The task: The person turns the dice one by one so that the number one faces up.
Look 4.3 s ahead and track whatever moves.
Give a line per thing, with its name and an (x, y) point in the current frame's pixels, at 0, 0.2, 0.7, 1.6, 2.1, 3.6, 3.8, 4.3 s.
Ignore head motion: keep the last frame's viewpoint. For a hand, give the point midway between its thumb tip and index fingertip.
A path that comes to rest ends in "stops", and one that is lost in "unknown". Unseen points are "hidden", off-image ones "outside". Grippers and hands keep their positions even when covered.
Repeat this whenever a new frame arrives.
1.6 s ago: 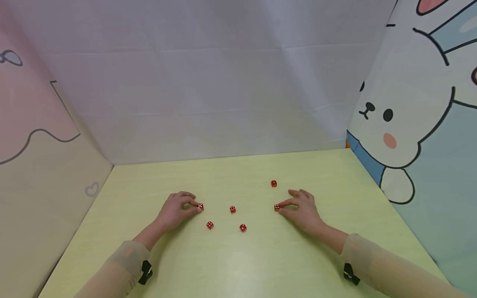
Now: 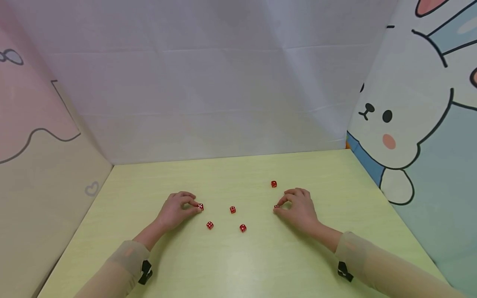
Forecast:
red die with white pips: (277, 208) (277, 207) (277, 207) (279, 207) (278, 208) (280, 206) (280, 203) (280, 193)
right hand: (276, 209) (276, 210) (277, 207) (278, 208) (281, 207) (280, 207) (281, 204) (281, 195)

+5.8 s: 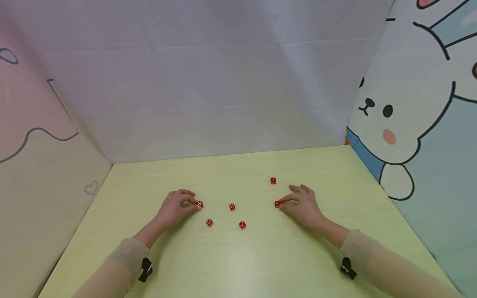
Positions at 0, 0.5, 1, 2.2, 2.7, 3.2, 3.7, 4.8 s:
red die with white pips: hidden (279, 204) (279, 204) (287, 188) (286, 178) (282, 177) stops

